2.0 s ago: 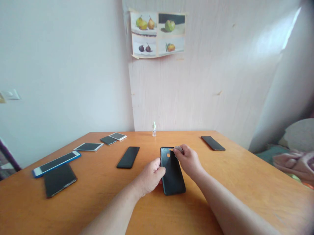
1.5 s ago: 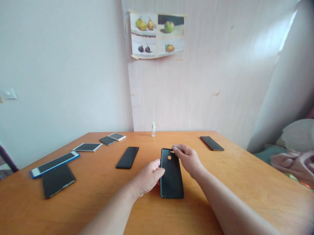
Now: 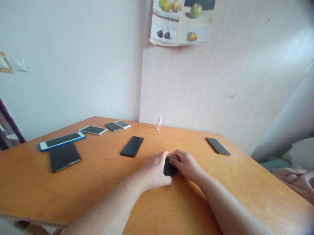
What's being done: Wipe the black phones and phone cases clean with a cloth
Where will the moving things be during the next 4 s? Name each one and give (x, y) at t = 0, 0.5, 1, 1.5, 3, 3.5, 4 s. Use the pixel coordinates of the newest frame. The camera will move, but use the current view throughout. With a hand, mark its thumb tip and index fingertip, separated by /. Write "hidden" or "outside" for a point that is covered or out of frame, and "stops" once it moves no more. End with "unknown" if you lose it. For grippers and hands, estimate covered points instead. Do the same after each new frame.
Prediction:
empty black phone case: (170, 167) (170, 167) (170, 169) (169, 169) (151, 146) stops
black phone with a white sticker on its back: (132, 146) (132, 146) (132, 146) (132, 146) (135, 144) (134, 138) (141, 139)
small white wiping cloth: (173, 161) (179, 158) (175, 160) (172, 162) (181, 155) (179, 156) (181, 152)
left hand: (169, 179)/(170, 155) (170, 184)/(164, 152) (171, 184)/(165, 151) (172, 183)/(166, 153) (138, 151)/(132, 144) (132, 143)/(132, 146) (132, 134)/(134, 138)
right hand: (175, 159)/(174, 160) (176, 159)/(179, 162) (171, 160)/(171, 162) (173, 164)/(174, 166) (184, 149)/(183, 154) (182, 150)/(181, 154) (184, 147)/(182, 152)

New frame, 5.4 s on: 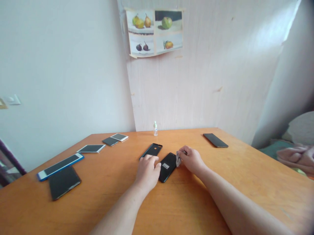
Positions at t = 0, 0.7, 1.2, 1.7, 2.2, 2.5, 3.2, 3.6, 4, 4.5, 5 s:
small white wiping cloth: (179, 159) (177, 159) (162, 170) (168, 164) (171, 163) (173, 163) (177, 161) (170, 168) (170, 171) (167, 168) (167, 167)
left hand: (158, 164)/(159, 160) (172, 184)/(161, 161) (166, 182)/(159, 158) (166, 183)/(160, 158) (167, 183)/(157, 152) (167, 182)/(157, 152) (168, 184)/(160, 156) stops
right hand: (180, 152)/(180, 156) (181, 155)/(180, 156) (168, 174)/(162, 168) (169, 165)/(167, 161) (169, 160)/(167, 157) (163, 171)/(159, 165) (181, 167)/(175, 164) (175, 170)/(173, 171) (173, 172)/(173, 174) (170, 167)/(168, 171) (171, 167)/(165, 165)

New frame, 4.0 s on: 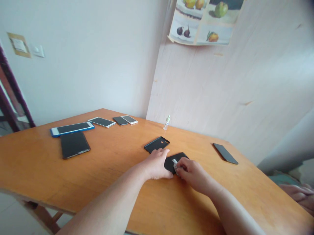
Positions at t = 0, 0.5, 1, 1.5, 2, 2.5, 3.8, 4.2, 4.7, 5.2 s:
black phone with a white sticker on its back: (174, 163) (172, 164) (172, 164) (172, 164) (177, 163) (181, 162) (177, 159) stops
small white wiping cloth: (177, 167) (174, 163) (174, 162) (175, 162) (176, 161) (176, 158) hidden (175, 157) hidden hidden
left hand: (173, 178)/(170, 152) (171, 177)/(170, 154) (171, 177)/(169, 152) (171, 177)/(170, 152) (162, 167)/(169, 153) (190, 174)/(185, 161) (190, 180)/(179, 160) (192, 182)/(181, 161) (195, 173)/(182, 157) (195, 166)/(183, 155)
right hand: (180, 169)/(179, 171) (177, 164)/(174, 167) (177, 163)/(171, 159) (177, 161)/(174, 156) (186, 166)/(182, 155) (186, 174)/(184, 163) (183, 172)/(182, 162) stops

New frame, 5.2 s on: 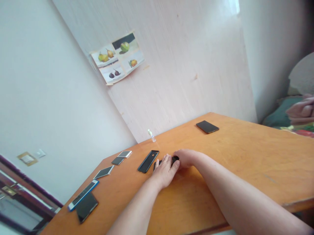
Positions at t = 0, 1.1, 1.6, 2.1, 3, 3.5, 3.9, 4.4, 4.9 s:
small white wiping cloth: hidden hidden hidden hidden (163, 165) (163, 164) (155, 162) (152, 165) (165, 166)
left hand: (177, 162)/(171, 156) (171, 169)/(161, 161) (174, 163)/(165, 158) (171, 162)/(164, 157) (182, 181)/(172, 166) (181, 178)/(173, 165) (174, 167)/(165, 159) (171, 172)/(160, 163) (158, 162)/(157, 157)

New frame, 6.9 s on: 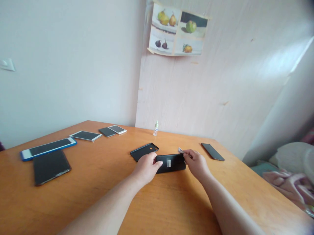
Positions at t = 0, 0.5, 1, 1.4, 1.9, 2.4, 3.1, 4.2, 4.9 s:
black phone with a white sticker on its back: (170, 163) (173, 162) (174, 162) (173, 164) (172, 164) (170, 161) (168, 161) (164, 162) (164, 159)
small white wiping cloth: (182, 152) (176, 159) (167, 168) (185, 154) (179, 156) (186, 165) (178, 163) (174, 150) (174, 155)
left hand: (161, 163)/(156, 165) (164, 164)/(163, 167) (165, 164)/(163, 168) (165, 164)/(161, 168) (166, 165)/(162, 168) (162, 161)/(158, 164) stops
right hand: (186, 155)/(183, 155) (169, 159)/(164, 161) (170, 159)/(166, 164) (188, 152)/(186, 157) (181, 154)/(178, 157) (184, 164)/(186, 167) (178, 159)/(176, 160) (168, 162)/(168, 152) (170, 164)/(173, 156)

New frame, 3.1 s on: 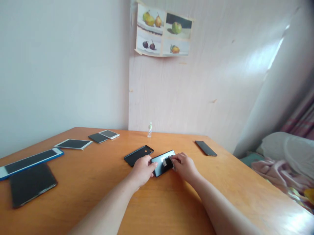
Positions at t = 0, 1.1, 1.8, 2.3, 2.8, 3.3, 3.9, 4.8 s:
small white wiping cloth: (173, 164) (168, 151) (169, 156) (167, 157) (163, 156) (178, 151) (176, 152) (160, 171)
left hand: (159, 163)/(154, 167) (157, 164)/(155, 167) (157, 162)/(154, 165) (157, 160)/(154, 164) (157, 162)/(155, 166) (161, 166)/(160, 168) (158, 165)/(157, 167) (154, 160)/(154, 160)
right hand: (173, 160)/(171, 161) (164, 164)/(163, 153) (165, 166)/(168, 157) (164, 167)/(164, 158) (163, 166)/(161, 157) (168, 159)/(166, 151) (175, 158)/(175, 150) (165, 169)/(160, 166)

